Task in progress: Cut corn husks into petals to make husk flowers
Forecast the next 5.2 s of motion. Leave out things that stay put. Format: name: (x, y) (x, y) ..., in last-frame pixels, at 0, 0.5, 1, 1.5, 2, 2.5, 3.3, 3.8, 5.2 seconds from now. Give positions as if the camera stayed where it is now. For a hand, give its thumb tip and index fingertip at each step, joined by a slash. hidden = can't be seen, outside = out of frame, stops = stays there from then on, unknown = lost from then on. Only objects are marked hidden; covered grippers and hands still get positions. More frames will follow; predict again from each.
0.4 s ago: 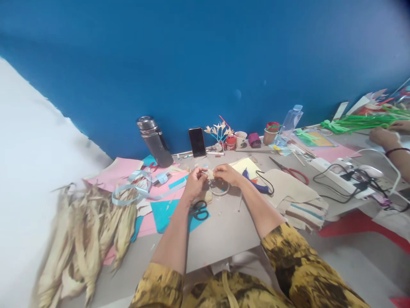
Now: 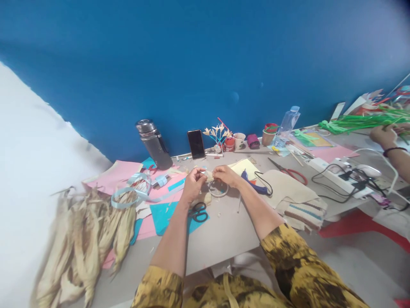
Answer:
wide corn husk piece: (206, 198) (206, 198) (206, 198) (206, 198) (206, 198) (206, 198) (206, 198) (192, 203) (193, 205)
small corn husk petal: (208, 175) (209, 178) (206, 169) (210, 165) (218, 161) (222, 155) (217, 164) stops
left hand: (207, 177)/(205, 172) (206, 177)/(204, 170) (208, 175)/(205, 174) (207, 173)/(202, 173) (197, 173)/(194, 174) (195, 173)/(193, 174) (157, 186)/(159, 186) unknown
right hand: (214, 177)/(214, 179) (212, 178)/(213, 181) (208, 172)/(211, 175) (213, 168)/(214, 172) (218, 163)/(221, 162) (224, 159)/(223, 161) (197, 213)/(199, 208) (202, 216)/(200, 212) (197, 209)/(195, 210)

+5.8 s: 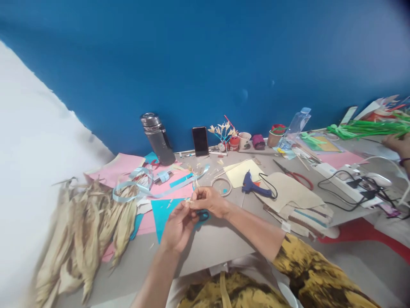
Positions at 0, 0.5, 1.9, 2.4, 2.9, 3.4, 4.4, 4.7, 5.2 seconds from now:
wide corn husk piece: (190, 203) (185, 203) (188, 214) (187, 215) (178, 215) (182, 218) (178, 216) (175, 212) (176, 209)
left hand: (191, 204)/(189, 208) (191, 202)/(189, 208) (194, 205)/(193, 212) (193, 206)/(192, 213) (181, 204)/(187, 209) (185, 211)/(184, 216) (182, 204)/(184, 210) (187, 206)/(188, 209) (190, 205)/(191, 207)
right hand: (189, 207)/(195, 202) (194, 204)/(196, 198) (200, 200)/(202, 200) (200, 199)/(199, 200) (195, 205)/(197, 200) (199, 208)/(201, 202) (196, 206)/(197, 200) (193, 204)/(197, 198) (191, 206)/(195, 200)

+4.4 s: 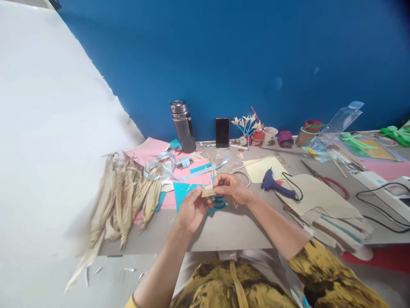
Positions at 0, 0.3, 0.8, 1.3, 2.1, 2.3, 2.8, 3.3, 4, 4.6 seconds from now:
left hand: (202, 188)/(203, 194) (206, 190)/(206, 193) (209, 190)/(210, 192) (210, 190)/(206, 193) (208, 188)/(207, 194) (206, 187)/(206, 193) (209, 191)/(209, 190) (204, 188)/(204, 192) (198, 186)/(205, 194) (212, 191)/(211, 199)
right hand: (215, 191)/(216, 187) (213, 189)/(216, 185) (210, 191)/(213, 186) (210, 194)/(212, 188) (208, 193)/(206, 195) (209, 189)/(210, 192) (209, 186)/(215, 193) (210, 189)/(214, 194) (212, 186)/(211, 187) (213, 184)/(214, 191)

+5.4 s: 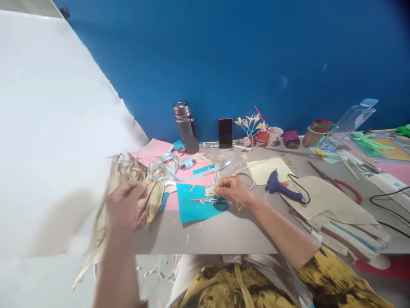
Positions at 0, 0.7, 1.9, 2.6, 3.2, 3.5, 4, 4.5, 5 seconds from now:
black-handled scissors: (215, 202) (215, 202) (215, 202) (216, 202) (215, 184) (207, 193) (206, 194) (208, 192) (209, 196)
wide corn husk piece: (211, 191) (212, 190) (216, 189) (203, 197) stops
narrow corn husk strip: hidden hidden hidden (200, 188) (192, 178) (196, 175) (198, 177) (195, 181) (191, 186)
thin corn husk sliver: (149, 184) (163, 237) stops
left hand: (151, 189)/(151, 193) (214, 196)/(212, 201) (210, 196)/(211, 199) (200, 198)/(198, 198) (193, 186)/(191, 188) (197, 181)/(196, 184) (199, 183)/(198, 186) (197, 185)/(196, 188) (189, 186)/(188, 191)
right hand: (214, 191)/(220, 195) (214, 190)/(219, 193) (213, 190)/(219, 195) (223, 204)/(222, 199) (214, 196)/(211, 192) (210, 200)/(212, 204) (208, 202)/(215, 206) (210, 200)/(216, 206) (218, 199)/(216, 208)

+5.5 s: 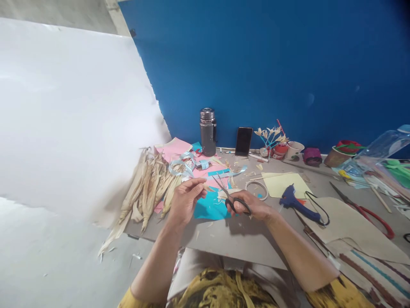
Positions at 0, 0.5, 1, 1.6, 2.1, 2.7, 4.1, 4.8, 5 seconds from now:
black-handled scissors: (229, 197) (236, 185) (239, 184) (225, 199) (225, 200) (225, 205) (224, 206) (223, 200) (227, 202)
narrow corn husk strip: (208, 182) (221, 193) (228, 193) (213, 186) (212, 188) (206, 189) (206, 189) (213, 192) (218, 193)
left hand: (206, 185)/(205, 181) (220, 192)/(214, 189) (228, 195)/(224, 195) (215, 188)/(211, 191) (212, 190)/(209, 193) (207, 189)/(201, 184) (207, 189)/(201, 179) (212, 189)/(210, 186) (218, 192)/(216, 190)
right hand: (235, 204)/(231, 214) (226, 197)/(227, 191) (228, 195)/(230, 190) (225, 206)/(230, 215) (225, 209)/(233, 216) (226, 215)/(233, 222) (225, 220)/(233, 224) (223, 210)/(231, 206) (227, 206)/(231, 201)

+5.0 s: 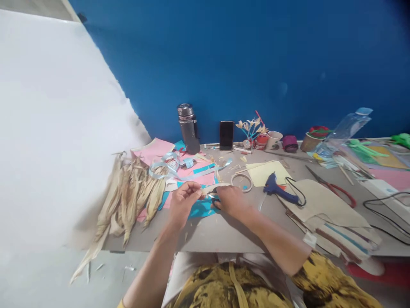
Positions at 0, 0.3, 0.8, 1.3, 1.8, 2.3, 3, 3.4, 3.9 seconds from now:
narrow corn husk strip: (202, 192) (211, 190) (213, 189) (212, 188) (205, 183) (215, 186) (223, 167) (232, 161) (236, 150)
left hand: (202, 191)/(200, 190) (209, 192)/(208, 191) (214, 192)/(212, 190) (213, 189)/(212, 188) (205, 185)/(200, 182) (212, 185)/(211, 182) (225, 172)/(221, 173) (232, 164)/(231, 165) (236, 151)/(233, 151)
right hand: (214, 203)/(218, 197) (212, 202)/(214, 192) (214, 204)/(216, 195) (215, 199)/(215, 190) (218, 203)/(215, 199) (217, 187)/(219, 192) (226, 169)/(224, 174) (234, 162)/(231, 165) (238, 164)/(233, 162)

